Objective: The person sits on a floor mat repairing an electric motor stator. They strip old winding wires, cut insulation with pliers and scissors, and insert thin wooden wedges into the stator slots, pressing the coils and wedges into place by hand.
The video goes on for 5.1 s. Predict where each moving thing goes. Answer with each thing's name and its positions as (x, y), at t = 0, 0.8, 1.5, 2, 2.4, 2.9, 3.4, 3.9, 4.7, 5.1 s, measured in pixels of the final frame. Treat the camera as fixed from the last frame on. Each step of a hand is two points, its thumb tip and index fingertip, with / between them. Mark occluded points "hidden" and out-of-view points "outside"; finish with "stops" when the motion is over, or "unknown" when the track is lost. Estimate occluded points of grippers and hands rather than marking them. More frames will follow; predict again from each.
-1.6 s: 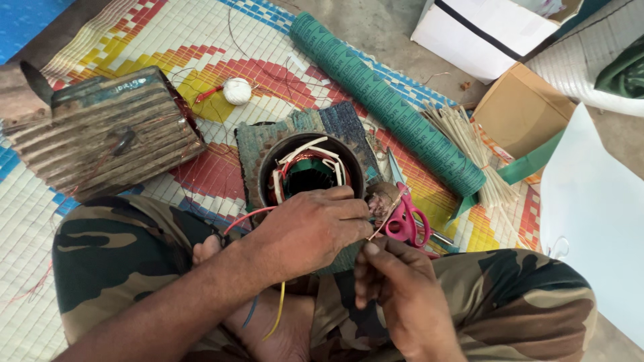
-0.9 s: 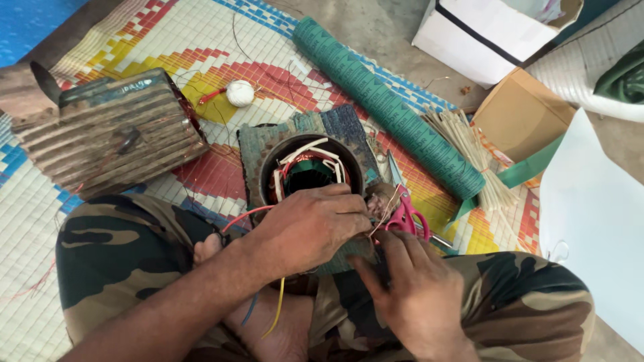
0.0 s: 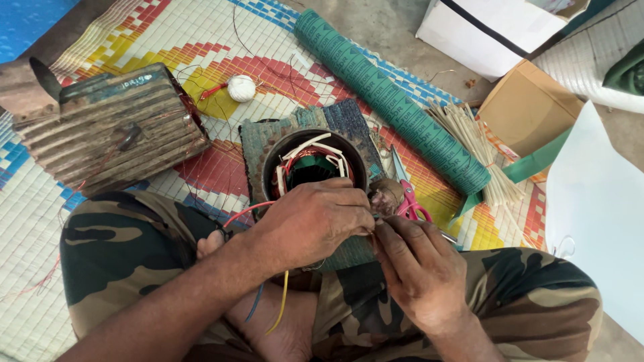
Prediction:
left hand: (363, 236)/(367, 228) (350, 243)/(364, 234) (350, 243)/(362, 234) (354, 244)/(364, 235) (359, 238)/(363, 232) (350, 245)/(359, 236) stops
right hand: (381, 242)/(380, 223) (383, 250)/(377, 234) (379, 239)/(369, 251) (460, 233)/(458, 226) (371, 248)/(374, 230) (386, 248)/(374, 241) (369, 251)/(375, 238) (395, 239)/(392, 241) (384, 254)/(377, 239) (372, 250)/(377, 237)

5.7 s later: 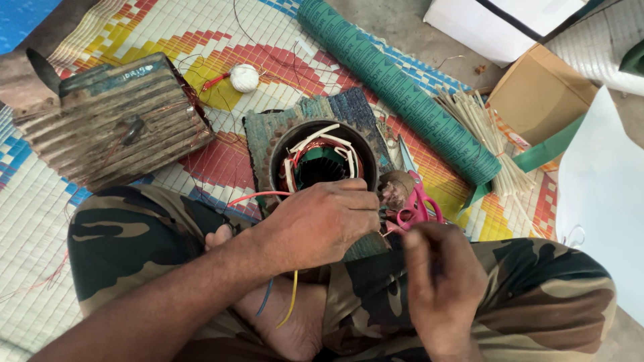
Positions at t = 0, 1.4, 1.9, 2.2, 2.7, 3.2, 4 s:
right hand: (408, 233)/(410, 228) (426, 215)/(424, 204) (412, 221)/(425, 208) (390, 248)/(388, 224) (381, 237)/(381, 230) (393, 251)/(397, 228) (401, 242)/(408, 238)

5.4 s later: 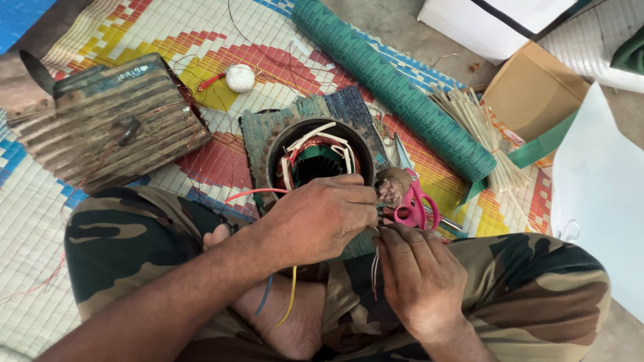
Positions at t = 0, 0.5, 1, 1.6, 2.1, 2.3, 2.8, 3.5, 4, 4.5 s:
right hand: (381, 242)/(385, 229) (390, 239)/(390, 237) (382, 239)/(385, 230) (380, 246)/(385, 230) (421, 230)/(400, 242) (433, 226)/(413, 232) (409, 215)/(403, 216) (388, 243)/(387, 225) (392, 240)/(385, 234) (380, 236)/(383, 235)

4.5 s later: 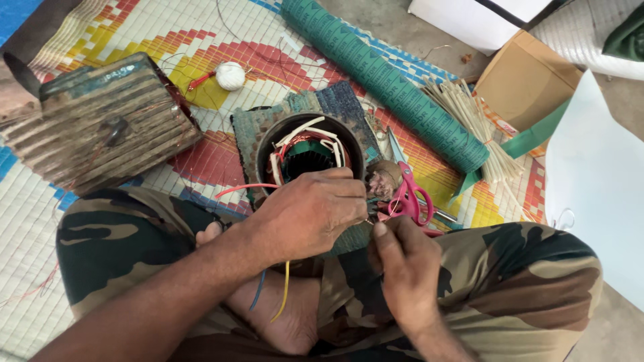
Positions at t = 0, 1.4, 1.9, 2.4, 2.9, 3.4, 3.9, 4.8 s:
twisted copper wire lead: (370, 223) (367, 221) (368, 223) (377, 224) (377, 218) (382, 224) (386, 213) (382, 221)
pink-handled scissors: (408, 183) (408, 183) (408, 183) (404, 174) (426, 173) stops
red-handled pliers: (395, 221) (395, 221) (395, 221) (395, 221) (384, 211) (494, 228) (557, 267) (394, 261)
left hand: (353, 226)/(354, 219) (353, 225)/(352, 219) (353, 224)/(354, 217) (355, 223)/(353, 213) (359, 230)/(369, 208) (364, 226)/(366, 218) (370, 221)/(370, 207) (372, 224)/(368, 216)
right hand: (375, 230)/(378, 229) (378, 224)/(384, 223) (378, 238)/(383, 222) (394, 202)/(392, 211) (382, 215)/(395, 215) (457, 239)/(445, 226) (495, 292)/(473, 258) (380, 285)/(371, 270)

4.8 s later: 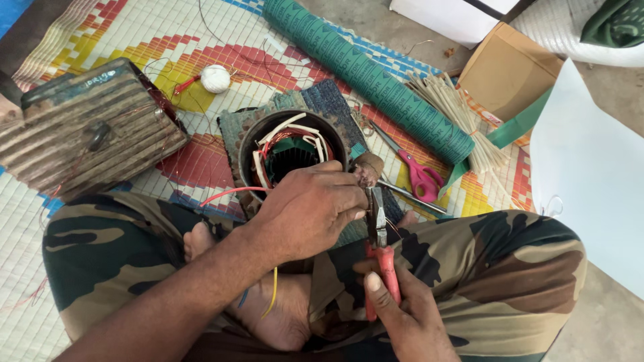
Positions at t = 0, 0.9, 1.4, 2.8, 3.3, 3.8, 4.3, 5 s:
red-handled pliers: (380, 251) (417, 245) (425, 228) (423, 259) (427, 240) (422, 257) (437, 257) (437, 236)
left hand: (361, 218)/(357, 211) (360, 218)/(359, 213) (352, 215)/(350, 209) (351, 217)/(346, 211) (355, 216)/(349, 208) (343, 218)/(348, 212) (351, 217)/(355, 210) (357, 215)/(351, 209)
right hand: (373, 280)/(365, 266) (412, 260)/(391, 257) (428, 273)/(428, 231) (435, 305)/(425, 274) (472, 285)/(451, 242) (440, 300)/(435, 277) (462, 307)/(445, 287) (481, 270)/(471, 237)

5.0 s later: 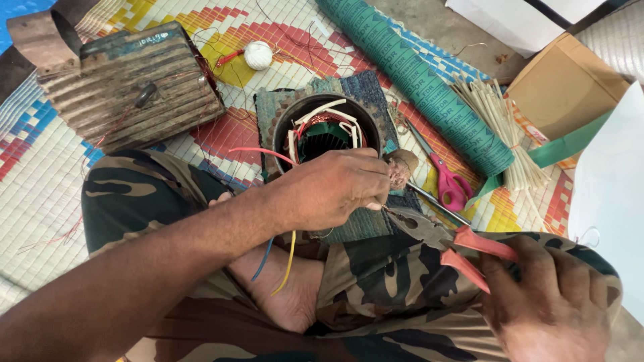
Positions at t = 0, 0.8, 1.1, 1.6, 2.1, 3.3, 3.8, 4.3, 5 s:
twisted copper wire lead: (385, 208) (381, 209) (384, 211) (380, 208) (381, 203) hidden (366, 183) (373, 185) (389, 196)
red-handled pliers: (454, 245) (430, 267) (436, 269) (428, 267) (475, 172) (431, 157) (443, 165) stops
left hand: (377, 209)/(373, 202) (364, 210)/(374, 204) (367, 210)/(372, 204) (362, 210)/(374, 203) (377, 211)/(390, 183) (334, 176)/(346, 168) (362, 191)/(363, 178) (364, 195)/(367, 183) (383, 206)/(378, 196)
right hand: (494, 288)/(490, 252) (468, 299)/(453, 306) (467, 306)/(444, 309) (468, 291)/(455, 309) (466, 197)/(463, 204) (425, 168)/(442, 175) (400, 149)/(401, 149) (404, 172)/(413, 169) (444, 210)/(437, 201)

